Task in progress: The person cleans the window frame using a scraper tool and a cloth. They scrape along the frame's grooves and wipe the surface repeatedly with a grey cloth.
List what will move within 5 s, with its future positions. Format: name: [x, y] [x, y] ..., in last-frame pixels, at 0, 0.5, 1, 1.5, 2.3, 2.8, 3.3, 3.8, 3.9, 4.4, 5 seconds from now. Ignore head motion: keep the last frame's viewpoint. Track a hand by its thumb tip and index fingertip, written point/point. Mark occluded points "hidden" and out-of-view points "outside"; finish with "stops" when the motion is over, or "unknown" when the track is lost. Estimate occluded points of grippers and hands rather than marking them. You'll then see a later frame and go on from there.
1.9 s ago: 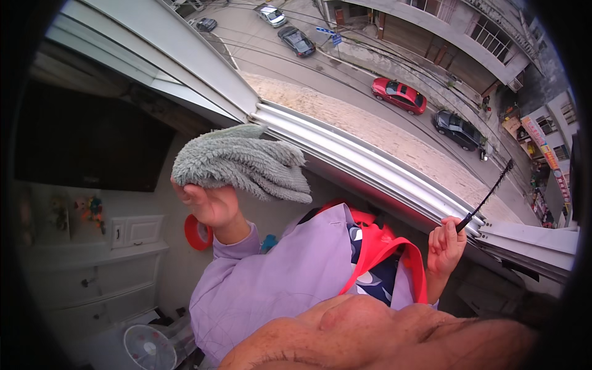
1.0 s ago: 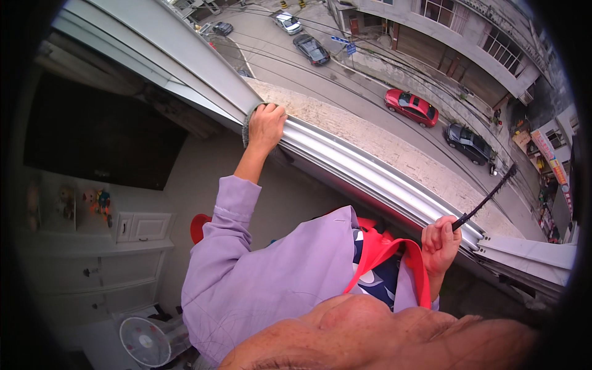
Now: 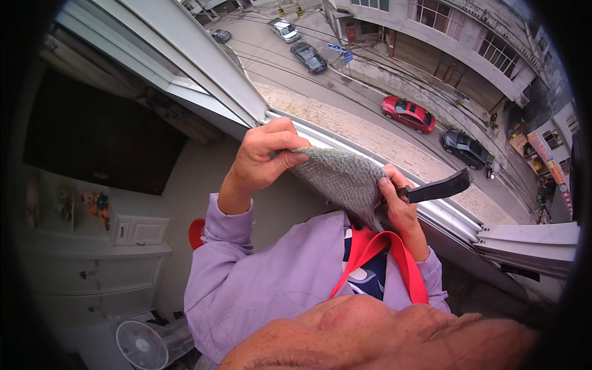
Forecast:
grey cloth: [344, 179] [338, 166] [307, 160] [318, 147] [317, 148] [321, 145] [325, 145] [312, 146] stops
black crevice scraper brush: [429, 191] [419, 162] [353, 153] [354, 109] [347, 98] [348, 87] [345, 104] [305, 116] [302, 117] [295, 117] [307, 126]
left hand: [307, 162]/[308, 151] [290, 131]/[288, 126] [264, 128]/[262, 124] [280, 119]/[282, 108] [273, 128]/[277, 123] [275, 124]/[275, 121] [316, 149]/[308, 128] [296, 144]/[288, 137] [282, 146]/[274, 144] [292, 155]/[286, 154] [295, 148]/[289, 134]
right hand: [379, 182]/[374, 183] [373, 171]/[371, 176] [341, 173]/[342, 167] [338, 133]/[340, 134] [334, 125]/[336, 129] [337, 117]/[335, 121] [359, 125]/[364, 124] [335, 125]/[332, 118] [330, 126]/[328, 118] [326, 132]/[318, 117] [333, 143]/[324, 121]

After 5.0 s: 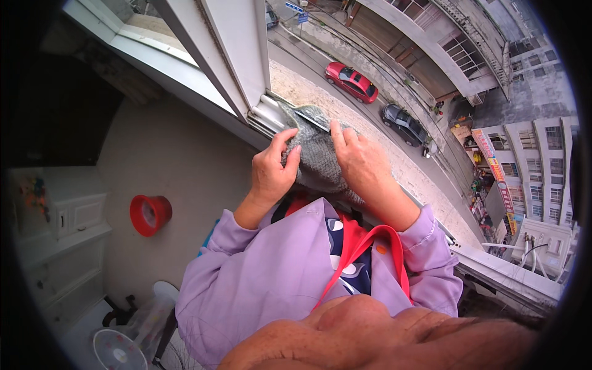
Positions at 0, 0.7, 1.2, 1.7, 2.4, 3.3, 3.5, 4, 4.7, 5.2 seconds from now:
grey cloth: [317, 150] [417, 214] [452, 242] [460, 250] [411, 232] [296, 189] [303, 195] [340, 188] [399, 269] [387, 268]
black crevice scraper brush: [315, 123] [415, 204] [453, 245] [462, 255] [414, 256] [348, 140] [319, 174] [384, 140] [418, 234] [415, 230]
left hand: [298, 149]/[292, 131] [405, 221]/[416, 206] [439, 251]/[455, 241] [449, 276]/[468, 268] [409, 268]/[423, 272] [294, 165]/[304, 160] [302, 164]/[309, 159] [313, 179]/[322, 156] [388, 259]/[404, 233] [396, 264]/[394, 257]
right hand: [345, 151]/[338, 123] [438, 230]/[435, 208] [460, 264]/[463, 254] [465, 285]/[471, 275] [413, 264]/[417, 248] [369, 182]/[363, 156] [356, 193]/[339, 146] [405, 184]/[389, 181] [420, 255]/[408, 253] [418, 256]/[420, 239]

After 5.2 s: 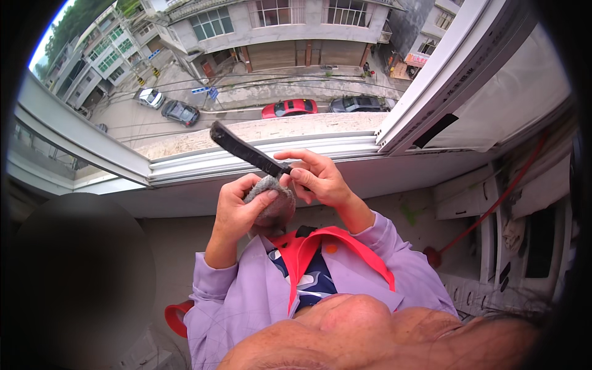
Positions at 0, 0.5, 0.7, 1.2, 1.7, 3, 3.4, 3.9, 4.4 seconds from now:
grey cloth: [271, 203] [247, 187] [244, 182] [225, 195] [245, 195] [183, 175] [231, 167] [184, 179] [305, 166]
black crevice scraper brush: [254, 155] [257, 202] [242, 230] [255, 216] [303, 182] hidden hidden hidden hidden
left hand: [274, 195]/[271, 191] [241, 169]/[242, 164] [246, 163]/[244, 161] [225, 178]/[222, 171] [221, 227]/[212, 173] [184, 182]/[173, 172] [231, 187]/[226, 165] [183, 187]/[179, 175] [304, 189]/[306, 163]
right hand: [292, 172]/[278, 158] [286, 201]/[268, 167] [272, 216]/[253, 187] [283, 209]/[271, 200] [295, 183]/[282, 172] [198, 163]/[187, 157] [254, 153]/[234, 147] [209, 173]/[193, 163] [338, 165]/[325, 152]

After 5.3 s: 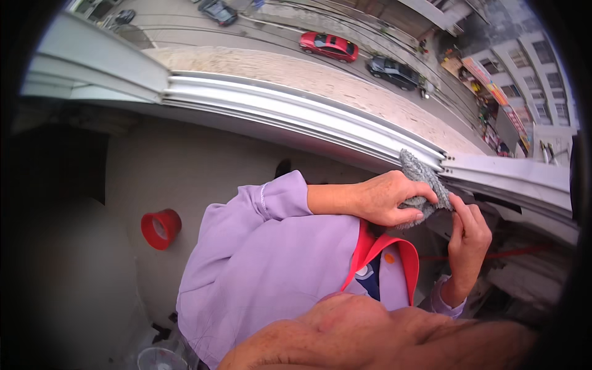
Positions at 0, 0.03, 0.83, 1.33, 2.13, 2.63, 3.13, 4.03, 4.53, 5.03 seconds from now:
grey cloth: [423, 188] [414, 181] [195, 116] [173, 115] [216, 120] [346, 150] [422, 173] [445, 210] [418, 206] [398, 191]
left hand: [413, 214]/[432, 193] [408, 214]/[427, 194] [204, 132]/[191, 109] [189, 123]/[166, 104] [228, 130]/[210, 106] [334, 175]/[339, 131] [400, 196]/[417, 162] [419, 220]/[445, 205] [404, 210]/[429, 196] [419, 175]/[426, 174]
right hand: [457, 210]/[453, 191] [452, 207]/[447, 190] [239, 108]/[213, 92] [192, 114]/[187, 101] [242, 119]/[240, 108] [391, 157]/[374, 136] [457, 186]/[449, 167] [474, 241]/[472, 219] [413, 236]/[422, 225] [393, 226]/[399, 214]

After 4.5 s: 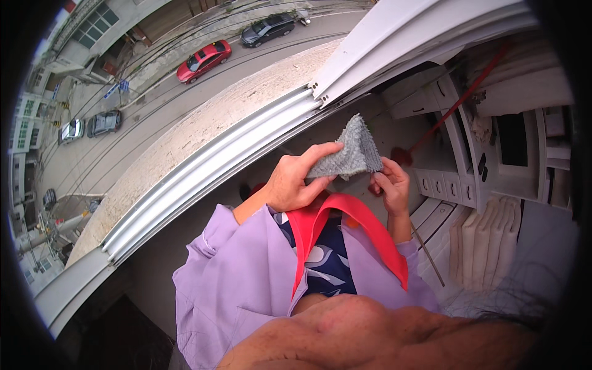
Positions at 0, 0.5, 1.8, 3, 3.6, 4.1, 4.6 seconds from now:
grey cloth: [350, 154] [315, 161] [295, 157] [222, 190] [250, 157] [226, 164] [236, 189]
left hand: [329, 179]/[339, 146] [298, 151]/[303, 143] [280, 175]/[278, 153] [206, 178]/[193, 167] [279, 186]/[263, 150] [258, 167]/[255, 155] [261, 194]/[250, 166]
right hand: [376, 175]/[376, 157] [352, 179]/[349, 165] [343, 178]/[344, 164] [317, 171]/[317, 152] [307, 152]/[305, 143] [283, 156]/[270, 158] [269, 179]/[265, 170]

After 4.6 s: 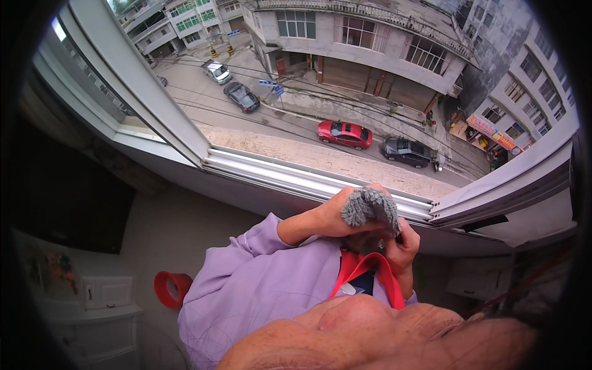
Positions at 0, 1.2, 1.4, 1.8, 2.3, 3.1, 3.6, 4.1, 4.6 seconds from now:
grey cloth: [370, 213] [338, 170] [357, 200] [368, 206] [386, 209] [423, 202] [379, 218] [412, 266] [394, 243]
black crevice scraper brush: [399, 237] [332, 216] hidden hidden hidden hidden hidden hidden hidden
left hand: [381, 228]/[390, 208] [346, 185]/[352, 179] [335, 203]/[354, 191] [360, 204]/[368, 200] [383, 210]/[385, 208] [410, 192]/[417, 189] [366, 214]/[372, 211] [397, 267]/[415, 258] [391, 250]/[395, 236]
right hand: [379, 230]/[384, 222] [351, 220]/[336, 219] [375, 232]/[358, 233] [390, 250]/[376, 249] [403, 260]/[391, 257] [403, 266]/[396, 263] [398, 259]/[391, 256] [402, 266]/[398, 260] [376, 250]/[379, 234]

